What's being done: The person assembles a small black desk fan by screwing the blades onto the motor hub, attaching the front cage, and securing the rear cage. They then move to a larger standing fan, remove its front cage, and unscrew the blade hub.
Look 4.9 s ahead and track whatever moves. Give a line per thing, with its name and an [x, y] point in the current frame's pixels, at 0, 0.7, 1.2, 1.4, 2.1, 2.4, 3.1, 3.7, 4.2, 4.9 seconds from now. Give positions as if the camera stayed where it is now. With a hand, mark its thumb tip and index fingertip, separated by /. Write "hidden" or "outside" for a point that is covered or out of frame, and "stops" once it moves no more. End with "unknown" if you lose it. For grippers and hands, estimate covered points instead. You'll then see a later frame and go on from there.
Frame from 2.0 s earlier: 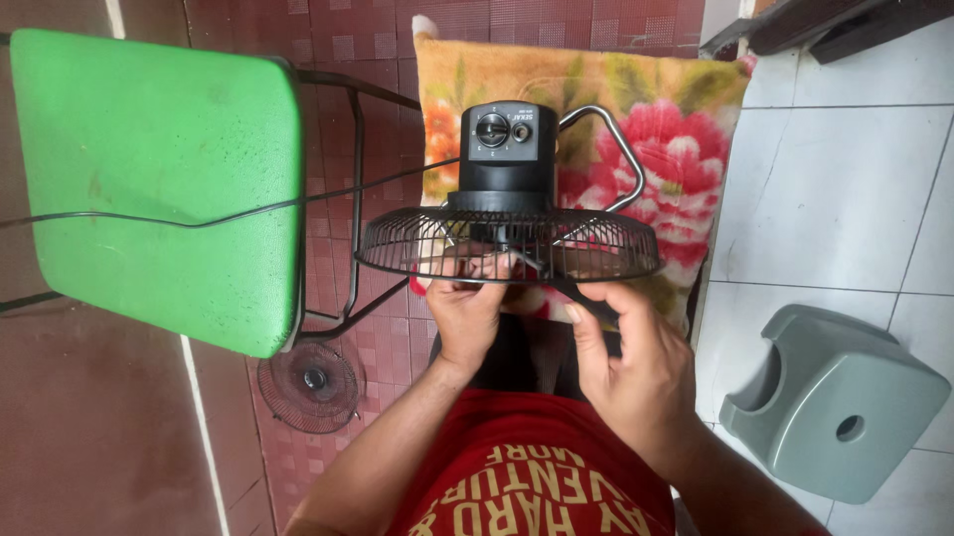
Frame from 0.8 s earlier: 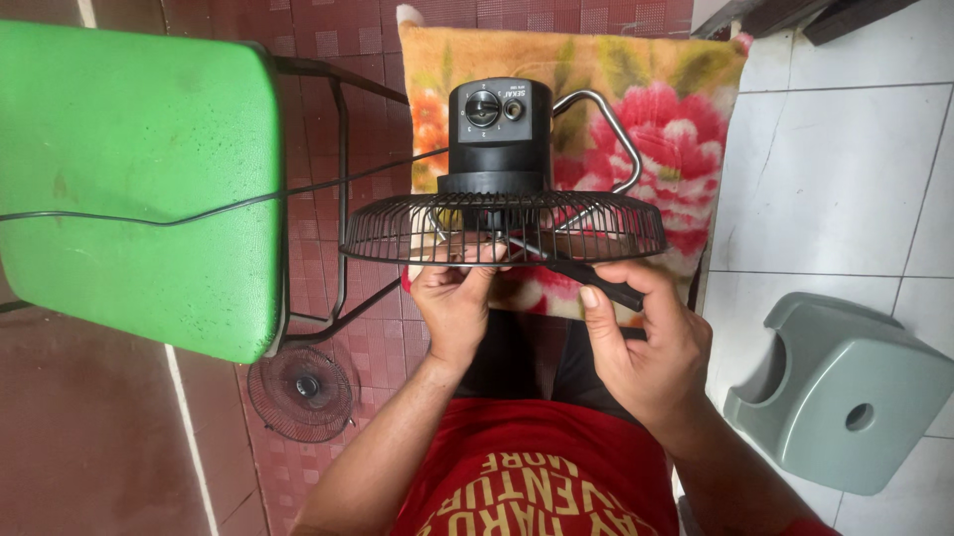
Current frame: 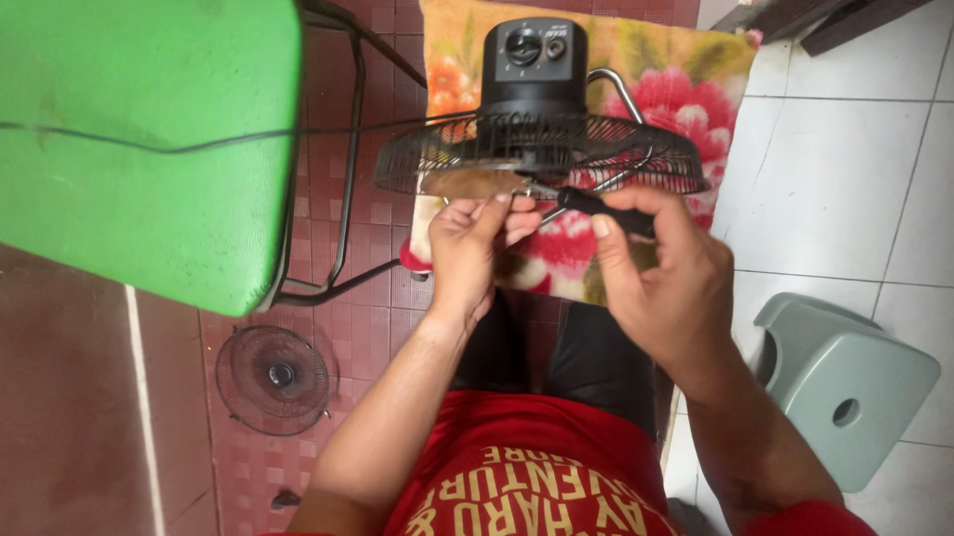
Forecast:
black-handled screwdriver: [590, 204] [545, 250] [585, 310] [557, 300] [549, 333] [562, 336] [595, 284] [598, 256] [608, 255] [606, 254]
bronze metal fan blades: [499, 185] [509, 168] stops
small metal screw: hidden hidden hidden hidden [454, 306] [471, 305] [520, 212] [530, 190] [531, 189] [557, 203]
left hand: [502, 195]/[516, 199] [415, 243]/[417, 236] [434, 270]/[428, 246] [440, 268]/[440, 238] [450, 315]/[429, 253] [462, 311]/[446, 249] [513, 225]/[522, 201] [522, 200]/[540, 190] [529, 204]/[543, 191] [549, 209]/[560, 204]
right hand: [599, 219]/[618, 200] [565, 275]/[583, 262] [596, 330]/[615, 318] [568, 319]/[585, 305] [583, 365]/[597, 343] [593, 368]/[606, 345] [610, 318]/[639, 310] [610, 289]/[632, 277] [616, 289]/[638, 270] [625, 280]/[619, 257]

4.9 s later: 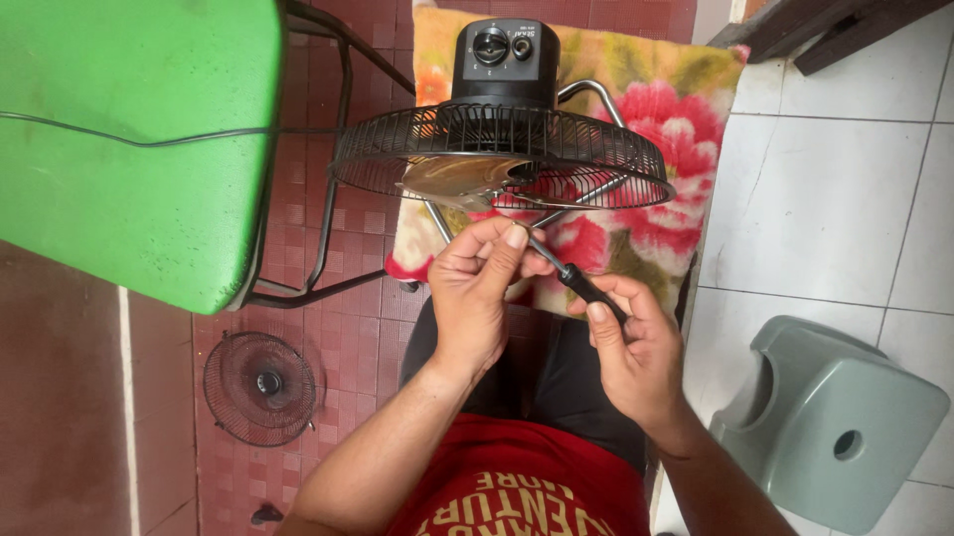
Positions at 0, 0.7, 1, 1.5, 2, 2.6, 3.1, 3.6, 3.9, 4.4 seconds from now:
black-handled screwdriver: [575, 278] [570, 280] [571, 282] [569, 283] [568, 284] [587, 305] [597, 309] [596, 248] [586, 233] [583, 237]
bronze metal fan blades: [477, 183] [477, 183] [477, 183] [477, 183] [477, 183] [477, 183] [477, 183] [500, 180] [490, 176] [483, 183]
small metal screw: [523, 228] [537, 237] [540, 236] [550, 251] [552, 252] [550, 255] [549, 254] [537, 196] [525, 186] [524, 188]
left hand: [514, 234]/[527, 229] [533, 249]/[535, 239] [536, 252]/[538, 232] [546, 268]/[547, 248] [548, 270]/[547, 248] [544, 267]/[546, 258] [542, 266]/[547, 256] [519, 219]/[479, 198] [523, 200]/[497, 184] [517, 204]/[494, 197]
right hand: [593, 306]/[589, 282] [586, 306]/[579, 284] [587, 305]/[579, 283] [577, 304]/[572, 280] [575, 303]/[569, 282] [563, 315]/[576, 258] [566, 307]/[566, 259] [570, 249]/[554, 197] [560, 240]/[542, 192] [572, 246]/[546, 187]

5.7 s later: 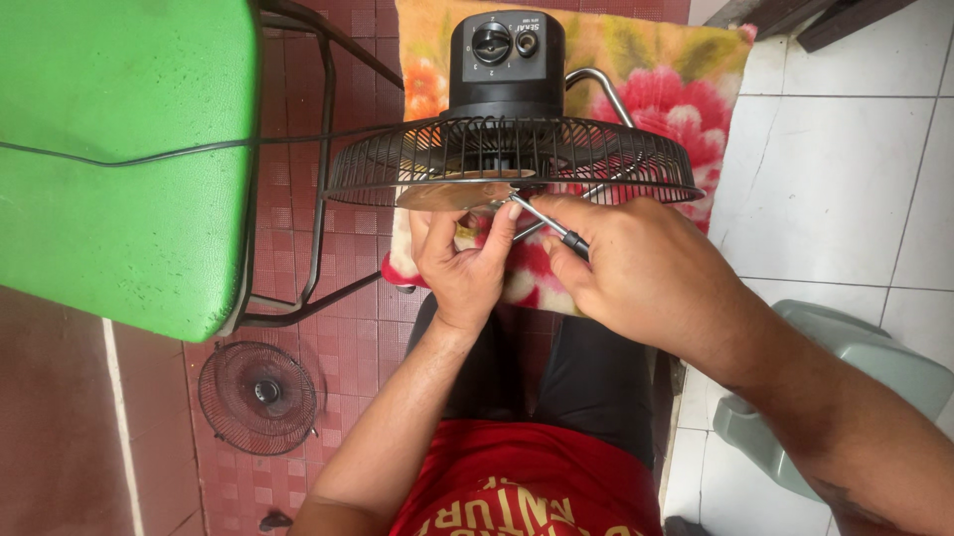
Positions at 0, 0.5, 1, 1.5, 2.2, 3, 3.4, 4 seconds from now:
black-handled screwdriver: [574, 243] [608, 241] [594, 232] [573, 224] [571, 223] [691, 289] [613, 296] [596, 279]
bronze metal fan blades: [471, 194] [466, 193] [463, 191] [466, 191] [468, 183] [473, 219] stops
left hand: [516, 206]/[491, 194] [512, 205]/[486, 197] [512, 205]/[486, 191] [513, 204]/[486, 192] [507, 205]/[482, 199] [481, 227]/[470, 218] [504, 200]/[488, 180] [505, 198]/[495, 204]
right hand: [552, 250]/[533, 209] [573, 248]/[560, 188] [578, 249]/[587, 212] [564, 239]/[558, 210] [550, 232]/[544, 203] [676, 309]/[676, 274] [604, 305]/[603, 284] [595, 292]/[598, 269]

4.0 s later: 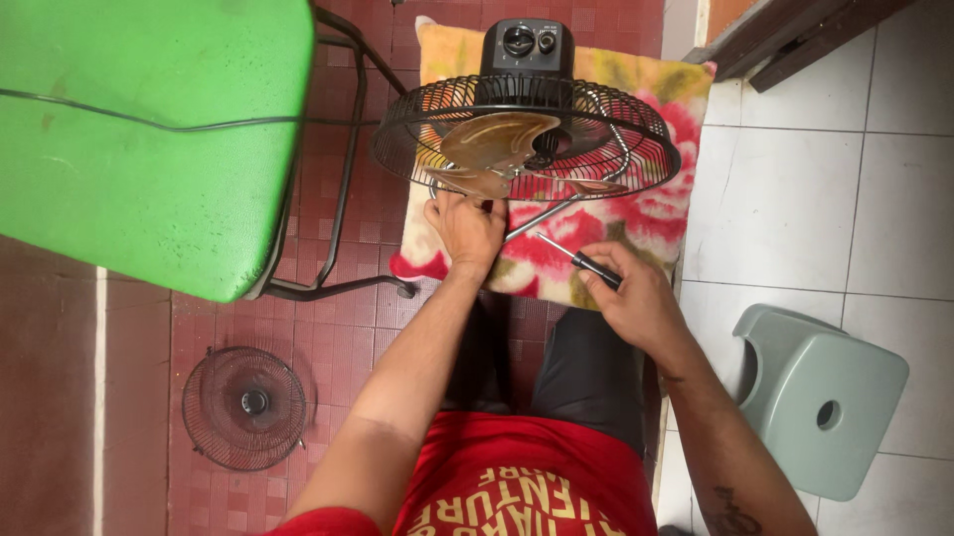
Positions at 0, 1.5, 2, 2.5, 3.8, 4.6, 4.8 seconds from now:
black-handled screwdriver: [584, 262] [615, 278] [616, 278] [614, 280] [604, 260] [581, 259] [589, 266]
small metal screw: hidden [537, 262] [539, 263] [537, 263] [539, 222] [539, 226] [543, 233]
left hand: [500, 199]/[491, 205] [534, 273]/[535, 255] [534, 275]/[537, 259] [533, 273]/[535, 256] [537, 233]/[542, 226] [538, 240]/[537, 224] [541, 248]/[543, 237]
right hand: [584, 273]/[586, 254] [634, 300]/[629, 275] [636, 297]/[631, 276] [638, 295]/[629, 277] [609, 276]/[615, 252] [582, 273]/[586, 250] [582, 278]/[589, 240]

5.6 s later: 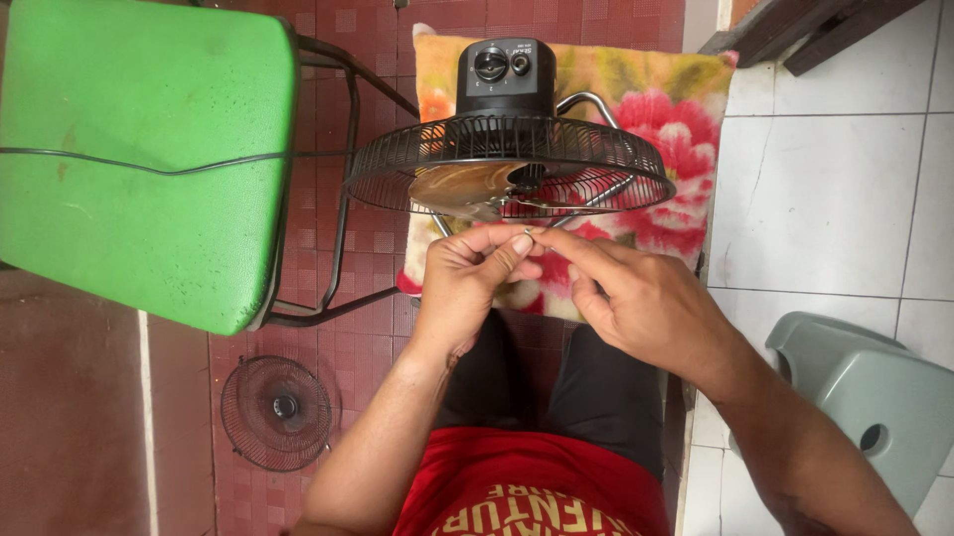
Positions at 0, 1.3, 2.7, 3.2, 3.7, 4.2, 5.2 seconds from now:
black-handled screwdriver: hidden hidden [539, 209] [542, 202] [554, 206] [558, 206] [539, 189]
bronze metal fan blades: [480, 189] [445, 196] [414, 188] [423, 186] [426, 182] stops
small metal screw: [529, 231] [502, 194] hidden hidden hidden hidden hidden
small black desk fan: [507, 130] [485, 128] [457, 116] [464, 118] [466, 115] [465, 112] [462, 106]
left hand: [523, 241]/[535, 231] [507, 210]/[485, 211] [515, 201]/[489, 209] [520, 200]/[495, 214] stops
right hand: [577, 278]/[549, 228] [548, 240]/[524, 188] [551, 237]/[554, 206] [555, 249]/[564, 220] [563, 236]/[574, 218] [564, 243]/[571, 220] [562, 207]/[571, 166]

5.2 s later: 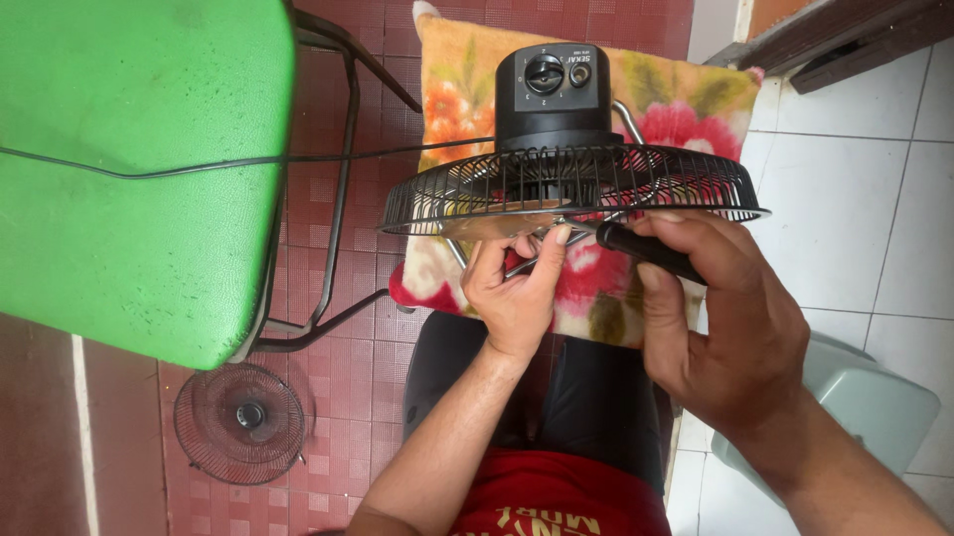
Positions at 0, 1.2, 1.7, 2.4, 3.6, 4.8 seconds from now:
right hand: [643, 258]/[674, 222] [665, 248]/[714, 209] [677, 247]/[711, 214] [681, 262]/[703, 233] [692, 269]/[717, 260] [649, 263]/[729, 304]

